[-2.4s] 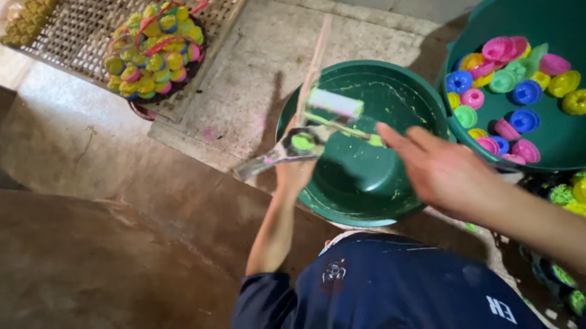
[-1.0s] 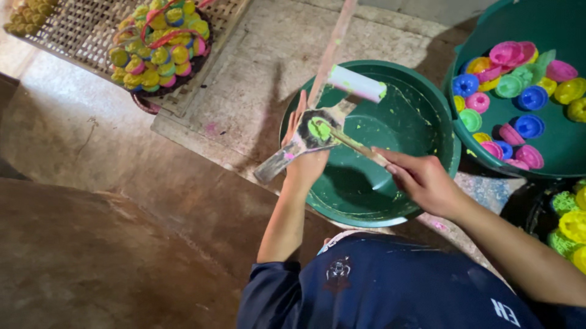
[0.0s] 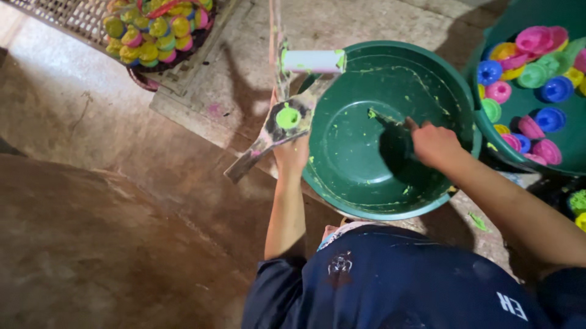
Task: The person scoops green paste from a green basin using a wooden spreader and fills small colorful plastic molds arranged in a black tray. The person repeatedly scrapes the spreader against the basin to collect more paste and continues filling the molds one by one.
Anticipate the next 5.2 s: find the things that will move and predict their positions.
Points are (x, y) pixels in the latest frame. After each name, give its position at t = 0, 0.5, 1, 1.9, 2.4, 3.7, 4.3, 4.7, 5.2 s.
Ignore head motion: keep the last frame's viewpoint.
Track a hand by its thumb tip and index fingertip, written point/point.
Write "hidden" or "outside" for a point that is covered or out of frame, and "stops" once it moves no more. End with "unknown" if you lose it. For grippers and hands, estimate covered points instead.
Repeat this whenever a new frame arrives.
wooden hand press with plunger: (288, 111) (283, 119) (324, 116) (559, 240) outside outside outside outside outside
wooden spreader stick: (392, 122) (356, 130) (363, 129) (379, 132) stops
left hand: (307, 119)/(277, 92) (304, 124)/(277, 96) (340, 124)/(328, 105) (489, 255)/(513, 220) outside outside outside outside outside
right hand: (418, 139)/(407, 116) (390, 148)/(371, 127) (403, 162)/(388, 134) outside outside outside outside outside outside

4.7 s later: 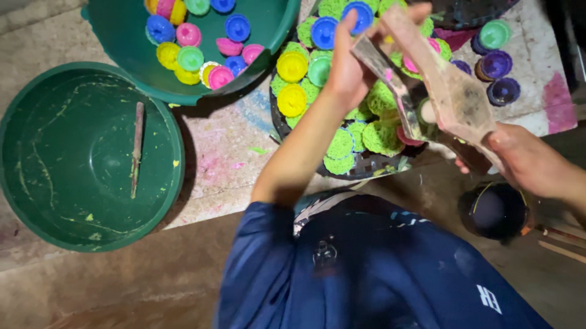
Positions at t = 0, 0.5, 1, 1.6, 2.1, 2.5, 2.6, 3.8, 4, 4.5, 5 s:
wooden hand press with plunger: (444, 105) (473, 97) (479, 112) (458, 92) (462, 86) (460, 84) (460, 87) (371, 66) (344, 45) (328, 44) (335, 34)
left hand: (355, 21)/(390, 13) (366, 136)/(377, 104) (390, 11)/(429, 23) (373, 8)/(388, 23) (379, 2)/(394, 17) (386, 3)/(398, 16) outside/(395, 16) outside outside/(262, 2) (241, 1)/(253, 19) outside/(262, 10)
right hand: (496, 134)/(458, 140) (524, 129)/(468, 126) (519, 124)/(481, 148) (487, 107)/(479, 136) (498, 102)/(486, 126) (500, 99)/(495, 133) (498, 98)/(495, 135) (421, 65)/(408, 101) (382, 43)/(395, 71) (359, 47)/(372, 57) (367, 38)/(378, 43)

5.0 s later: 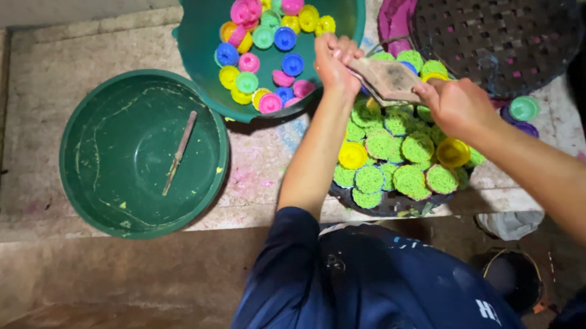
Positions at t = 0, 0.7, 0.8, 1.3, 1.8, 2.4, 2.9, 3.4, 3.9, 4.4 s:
wooden hand press with plunger: (390, 81) (432, 60) (441, 60) (358, 273) (221, 287) (75, 187) (87, 187) (85, 181) (95, 173) (40, 181)
wooden spreader stick: (179, 153) (179, 153) (179, 153) (179, 153) (179, 153) (188, 139) (163, 109) (152, 139) (140, 120) (144, 144)
left hand: (330, 35)/(333, 50) (371, 112)/(360, 75) (357, 134)/(358, 94) (357, 290)/(371, 269) (152, 270)/(165, 264) (104, 211)/(102, 202) (114, 207)/(100, 194) (109, 203)/(76, 175) (121, 204)/(127, 192) (62, 179)/(21, 170)
right hand: (419, 90)/(427, 97) (461, 81)/(450, 103) (464, 82)/(457, 104) (393, 270)/(373, 223) (237, 299)/(246, 270) (195, 123)/(169, 109) (186, 112)/(173, 107) (164, 145)/(138, 133) (162, 133)/(131, 118) (161, 158)/(143, 149)

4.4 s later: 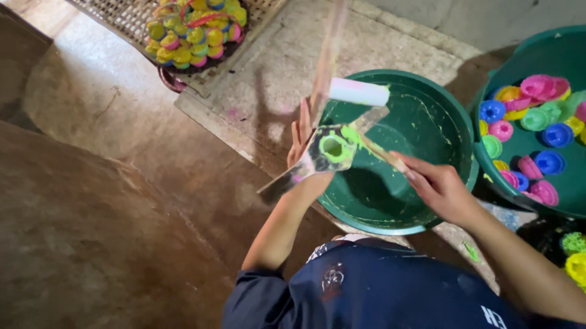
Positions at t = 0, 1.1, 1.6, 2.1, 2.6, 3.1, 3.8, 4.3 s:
wooden hand press with plunger: (330, 137) (351, 124) (324, 137) (338, 150) (327, 139) (343, 173) (333, 138) (343, 149)
wooden spreader stick: (380, 152) (379, 146) (405, 149) (404, 132) (403, 145) (411, 160) (369, 181) (383, 174)
left hand: (338, 145)/(332, 124) (344, 126)/(330, 90) (315, 175)/(338, 156) (341, 192)/(348, 146) (337, 177)/(346, 159) (334, 204)/(347, 156) (341, 151)/(334, 123) (332, 145)/(323, 111)
right hand: (408, 180)/(397, 162) (421, 168)/(398, 146) (448, 172)/(434, 152) (434, 166)/(429, 136) (418, 185)/(412, 164) (431, 195)/(426, 173) (399, 198)/(389, 176) (408, 200)/(396, 176)

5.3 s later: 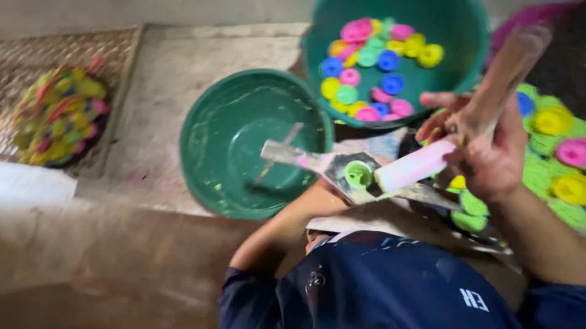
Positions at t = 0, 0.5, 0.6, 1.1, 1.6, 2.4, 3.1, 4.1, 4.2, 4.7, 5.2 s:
wooden hand press with plunger: (394, 169) (479, 190) (497, 164) (537, 109) (544, 102) (533, 118) outside outside stops
blue plastic mold: hidden (490, 105) (490, 105) (490, 105) (490, 105) (490, 105) (490, 105) (490, 105) (490, 105) (463, 87) (398, 99)
blue plastic mold: (523, 104) (523, 104) (523, 104) (523, 104) (523, 104) (523, 104) (523, 104) (493, 109) (491, 109) (465, 91) (396, 96)
yellow plastic mold: (552, 122) (552, 122) (552, 122) (552, 122) (552, 122) (552, 122) (552, 122) (510, 115) (504, 107) (478, 92) (392, 92)
yellow plastic mold: hidden (415, 152) (415, 152) (415, 152) (415, 152) (415, 152) (415, 152) (425, 154) (412, 130) (375, 80) (375, 80)
yellow plastic mold: hidden (449, 121) (449, 121) (449, 121) (449, 121) (449, 121) (449, 121) (449, 121) (449, 121) (441, 132) (446, 124)
left hand: (370, 199)/(375, 172) (448, 228)/(469, 198) (463, 204)/(482, 165) (490, 53)/(489, 74) (493, 48)/(492, 68) (446, 110)/(445, 116) (461, 126)/(472, 106) (436, 163)/(461, 126) (426, 138)/(440, 96) (434, 144)/(437, 137) (436, 137)/(446, 127)
right hand: (467, 147)/(449, 85) (494, 219)/(471, 179) (528, 184)/(488, 211) (561, 136)/(555, 167) (552, 133)/(546, 151) (561, 147)/(549, 174) outside (506, 129)/(514, 96) (489, 121)/(499, 89) (466, 93)/(494, 58) (570, 169)/(563, 135)

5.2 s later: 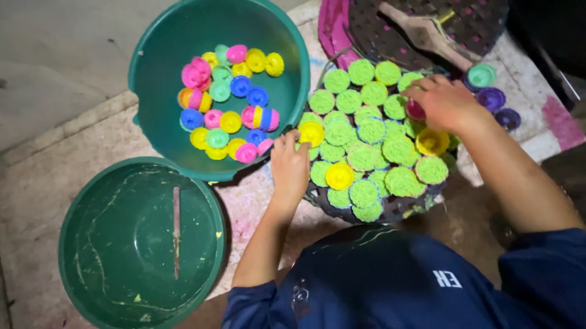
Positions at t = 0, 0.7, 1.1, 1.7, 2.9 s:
wooden spreader stick: (176, 232) (176, 232) (176, 232) (176, 232) (178, 245)
pink plastic mold: (417, 109) (431, 133) (424, 127) (360, 125) (219, 149)
yellow plastic mold: (432, 141) hidden hidden (346, 132) (229, 147)
yellow plastic mold: (310, 133) (341, 163) (342, 169) (234, 136) (213, 133)
yellow plastic mold: (340, 175) (340, 175) (342, 175) (238, 142) (215, 134)
left hand: (305, 155)/(308, 143) (336, 180)/(337, 175) (349, 189)/(339, 155) (264, 171)/(230, 158) outside/(130, 328)
right hand: (422, 121)/(401, 96) (425, 150)/(433, 113) (420, 143)/(432, 112) (359, 144)/(356, 112) (189, 230)/(177, 231)

